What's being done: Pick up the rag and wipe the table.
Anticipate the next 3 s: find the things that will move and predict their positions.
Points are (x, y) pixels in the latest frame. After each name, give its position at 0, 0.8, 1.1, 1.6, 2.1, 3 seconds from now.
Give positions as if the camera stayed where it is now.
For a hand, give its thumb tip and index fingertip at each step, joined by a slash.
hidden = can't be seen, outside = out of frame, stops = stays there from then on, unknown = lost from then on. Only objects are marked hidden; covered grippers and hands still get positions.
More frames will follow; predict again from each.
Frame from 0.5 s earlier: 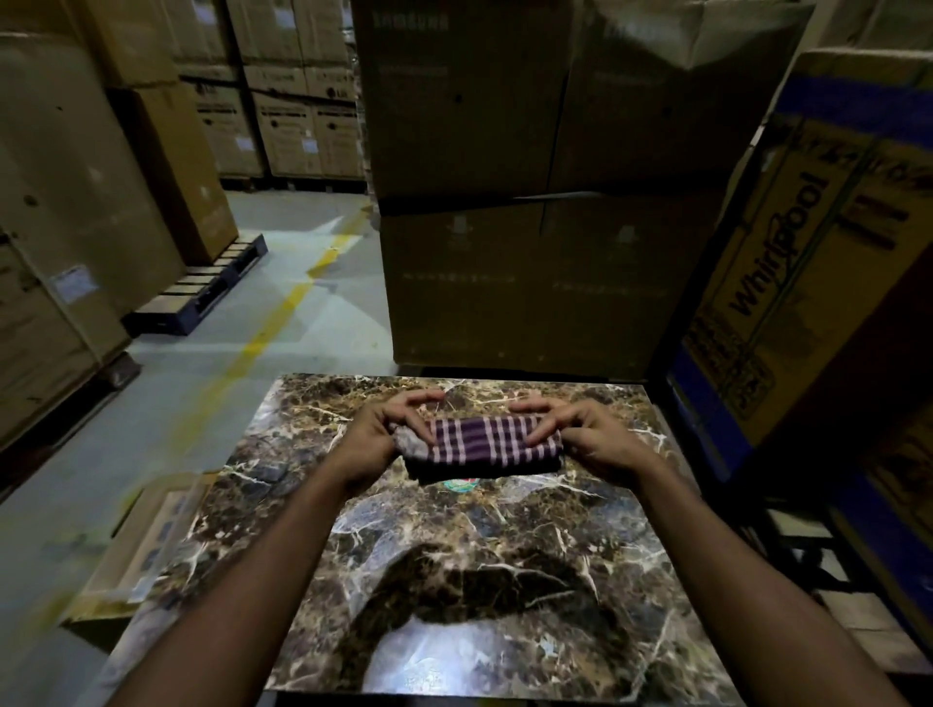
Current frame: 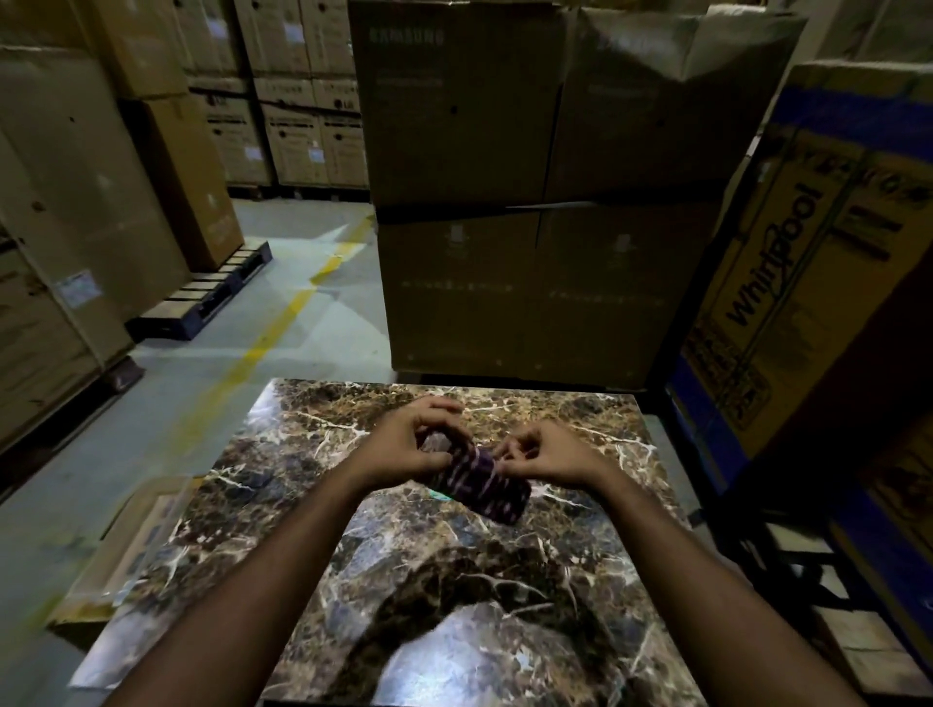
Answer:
purple and white checkered rag: (477, 480) (490, 425) (475, 426) (450, 481) (276, 488) (124, 531)
left hand: (448, 458)/(466, 439) (493, 447)/(482, 419) (488, 444)/(463, 415) (455, 534)/(439, 483) (230, 537)/(220, 527) (96, 572)/(89, 570)
right hand: (500, 467)/(512, 467) (495, 390)/(485, 389) (482, 446)/(476, 412) (450, 431)/(451, 422) (314, 450)/(321, 437) (140, 492)/(158, 476)

